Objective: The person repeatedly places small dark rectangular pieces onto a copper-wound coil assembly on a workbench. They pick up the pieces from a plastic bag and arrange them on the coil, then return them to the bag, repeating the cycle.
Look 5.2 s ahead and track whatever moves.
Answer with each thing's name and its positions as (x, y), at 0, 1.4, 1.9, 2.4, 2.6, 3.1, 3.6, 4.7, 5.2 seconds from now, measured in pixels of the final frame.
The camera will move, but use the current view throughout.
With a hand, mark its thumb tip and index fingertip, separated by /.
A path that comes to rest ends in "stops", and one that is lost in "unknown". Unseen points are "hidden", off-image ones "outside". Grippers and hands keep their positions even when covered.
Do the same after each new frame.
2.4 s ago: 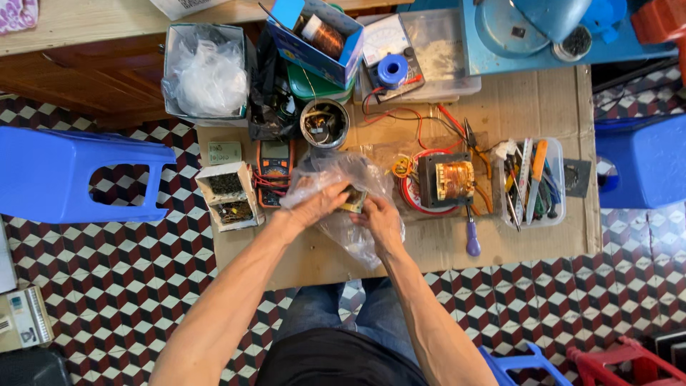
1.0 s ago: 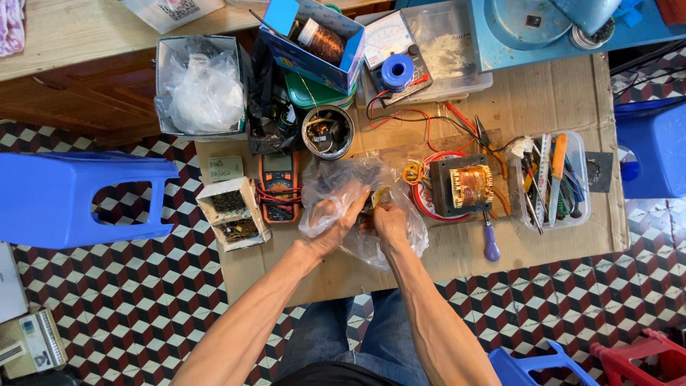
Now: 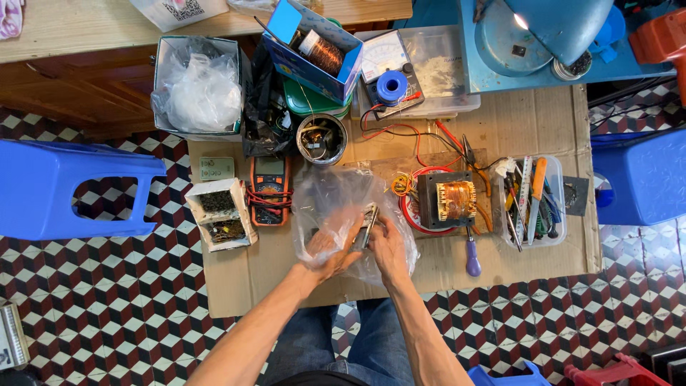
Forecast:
clear plastic bag of metal plates: (352, 222) (355, 213) (349, 207) (345, 207) (350, 207) (348, 210) (336, 206) stops
small stack of steel laminations: (366, 226) (352, 218) (352, 218) (352, 218) (338, 211) (361, 218) stops
dark E-shaped steel lamination: hidden hidden hidden hidden hidden hidden (420, 190) (404, 186) (399, 186)
left hand: (360, 257)/(362, 215) (335, 195)/(341, 157) (324, 221)/(322, 197) (335, 227)/(320, 179) (336, 235)/(326, 182) (358, 234)/(352, 206) (417, 184)/(408, 181) (400, 190)/(397, 185) (397, 187)/(397, 187)
right hand: (369, 228)/(371, 214) (384, 221)/(381, 209) (371, 242)/(389, 212) (368, 239)/(379, 217) (350, 208)/(348, 191) (381, 252)/(372, 231) (469, 179)/(460, 185) (446, 185)/(445, 186) (446, 186)/(445, 183)

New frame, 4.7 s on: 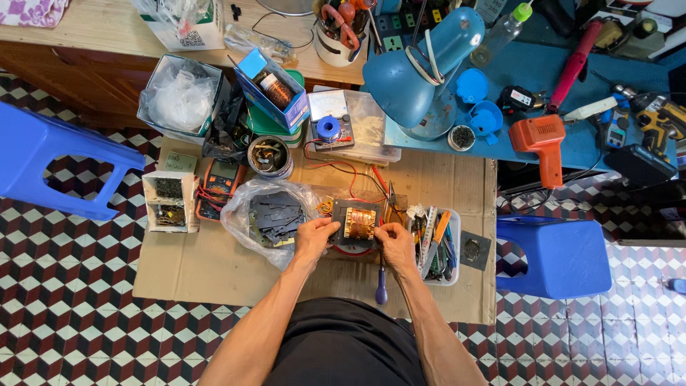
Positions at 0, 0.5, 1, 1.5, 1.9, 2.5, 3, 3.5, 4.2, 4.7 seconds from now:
dark E-shaped steel lamination: (343, 221) (338, 220) (329, 221) (288, 231) (281, 219) (279, 216) (279, 216) (279, 216) (279, 216) hidden
dark E-shaped steel lamination: (373, 225) (373, 224) (367, 220) (295, 230) (281, 216) (281, 216) (281, 216) (281, 216) (281, 216) hidden
dark E-shaped steel lamination: hidden hidden hidden hidden hidden (349, 228) (348, 228) (347, 228) (335, 226) (273, 226)
left hand: (337, 223)/(338, 220) (335, 220)/(336, 220) (312, 223)/(320, 221) (284, 239)/(290, 236) (276, 220)/(268, 215) (343, 230)/(341, 222) (342, 233)/(337, 225) (345, 232)/(336, 225) (324, 226)/(323, 226) (262, 226)/(257, 221)
right hand: (375, 226)/(376, 229) (374, 227)/(377, 226) (382, 229)/(376, 231) (300, 239)/(311, 242) (362, 268)/(364, 284) (374, 230)/(376, 230) (378, 233)/(381, 232) (375, 233)/(378, 234) (378, 231)/(380, 233) (375, 227)/(378, 226)

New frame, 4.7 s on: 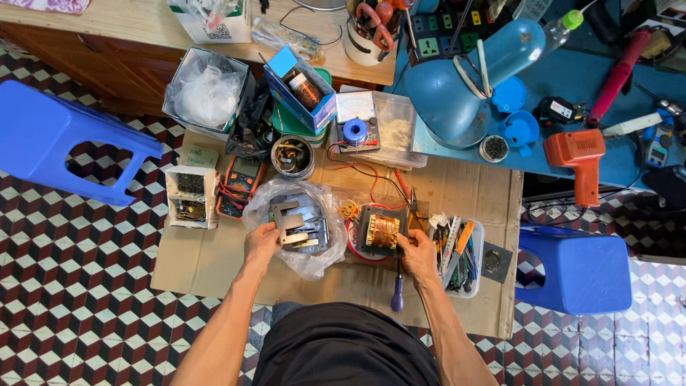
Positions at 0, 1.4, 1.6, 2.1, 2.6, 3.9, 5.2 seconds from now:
dark E-shaped steel lamination: (292, 225) (314, 228) (299, 223) stops
dark E-shaped steel lamination: (399, 234) (381, 245) (324, 253) (299, 227) stops
left hand: (280, 224)/(275, 219) (319, 219)/(322, 227) (288, 216)/(297, 215) (335, 234)/(336, 225) (366, 242)/(361, 235) (350, 240)/(345, 225) (365, 238)/(360, 227)
right hand: (395, 232)/(397, 231) (401, 244)/(390, 241) (334, 239)/(328, 240) (369, 261)/(362, 266) (402, 243)/(401, 243) (352, 283)/(350, 289) (401, 244)/(400, 245)

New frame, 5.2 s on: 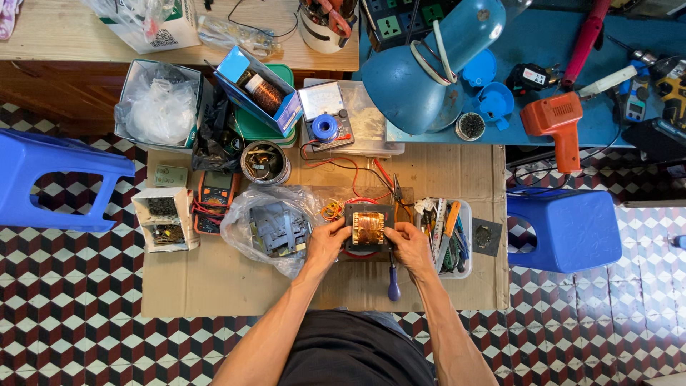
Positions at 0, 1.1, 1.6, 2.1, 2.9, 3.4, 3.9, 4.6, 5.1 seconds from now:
dark E-shaped steel lamination: (352, 227) (281, 228) (275, 222) hidden hidden hidden hidden hidden hidden
dark E-shaped steel lamination: (386, 228) (403, 281) (285, 229) (272, 222) (272, 222) (272, 222) (272, 222) hidden hidden
dark E-shaped steel lamination: hidden hidden hidden hidden (350, 224) (350, 222) (350, 222) (281, 224) (275, 221)
dark E-shaped steel lamination: hidden hidden hidden hidden (382, 225) (383, 223) (397, 223) (376, 282) (271, 224)
left hand: (350, 229)/(344, 218) (270, 224)/(274, 220) (275, 253)/(277, 252) (352, 228)/(343, 218) (350, 227)/(347, 226) (352, 222)/(353, 215) (350, 224)/(345, 215) (274, 226)/(277, 222) (261, 253)/(263, 248)
right hand: (387, 230)/(387, 230) (421, 275)/(415, 278) (302, 228)/(298, 226) (405, 258)/(398, 263) (382, 228)/(383, 223) (382, 225)/(383, 220) (403, 225)/(400, 224) (394, 277)/(385, 282) (303, 236)/(298, 237)

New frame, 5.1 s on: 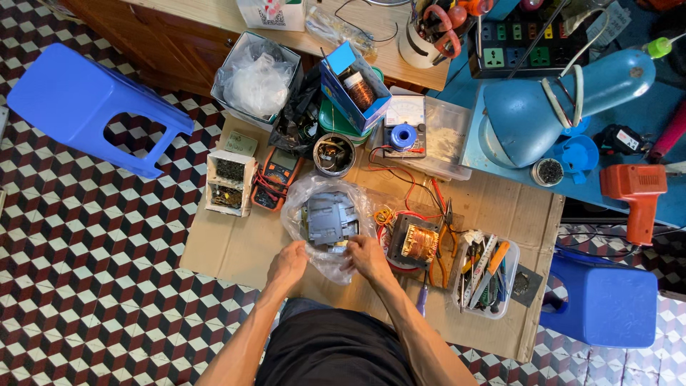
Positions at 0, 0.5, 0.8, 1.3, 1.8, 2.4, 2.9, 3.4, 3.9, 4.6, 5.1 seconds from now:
dark E-shaped steel lamination: hidden hidden (398, 240) (397, 239) (394, 237) (329, 220) (325, 220) hidden hidden hidden hidden
dark E-shaped steel lamination: hidden hidden (429, 250) (430, 248) (454, 267) (392, 298) (324, 225) (324, 225) (324, 225) (324, 225) hidden
dark E-shaped steel lamination: hidden hidden hidden hidden hidden hidden hidden (398, 241) (394, 244) (393, 243) (336, 235)
dark E-shaped steel lamination: hidden hidden hidden hidden hidden hidden hidden hidden (428, 254) (469, 286) (428, 310)
left hand: (302, 243)/(304, 239) (395, 242)/(389, 231) (399, 241)/(395, 235) (398, 238)/(393, 232) (391, 234)/(393, 237) (325, 220)/(330, 223) (299, 229)/(301, 220) (403, 244)/(395, 231) (396, 246)/(393, 236) (391, 246)/(388, 236) (325, 231)/(326, 228)
right hand: (348, 240)/(342, 239) (452, 276)/(445, 276) (425, 252)/(423, 251) (428, 249)/(424, 250) (463, 270)/(455, 271) (409, 296)/(398, 296) (350, 249)/(348, 248) (442, 264)/(436, 264) (423, 252)/(424, 250) (472, 289)/(466, 290) (439, 309)/(431, 307)

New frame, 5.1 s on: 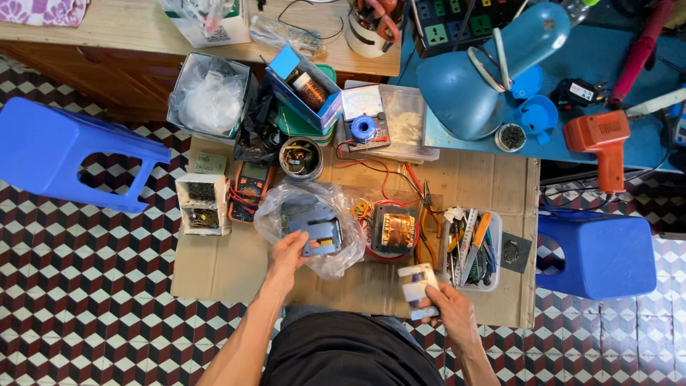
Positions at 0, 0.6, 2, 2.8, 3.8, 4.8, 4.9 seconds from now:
dark E-shaped steel lamination: (419, 291) (308, 228) (308, 228) hidden hidden hidden hidden
dark E-shaped steel lamination: hidden hidden (376, 232) (305, 227) stops
dark E-shaped steel lamination: hidden hidden (418, 238) (346, 273) (308, 230) stops
left hand: (306, 231)/(308, 228) (285, 237)/(288, 226) (368, 230)/(370, 237) (292, 235)/(295, 227) (304, 288)/(307, 275) (377, 233)/(371, 220) (379, 233)/(373, 218)
right hand: (431, 288)/(424, 288) (339, 250)/(341, 249) (416, 236)/(412, 235) (352, 270)/(351, 272) (418, 264)/(417, 270) (426, 241)/(423, 243) (414, 233)/(412, 235)

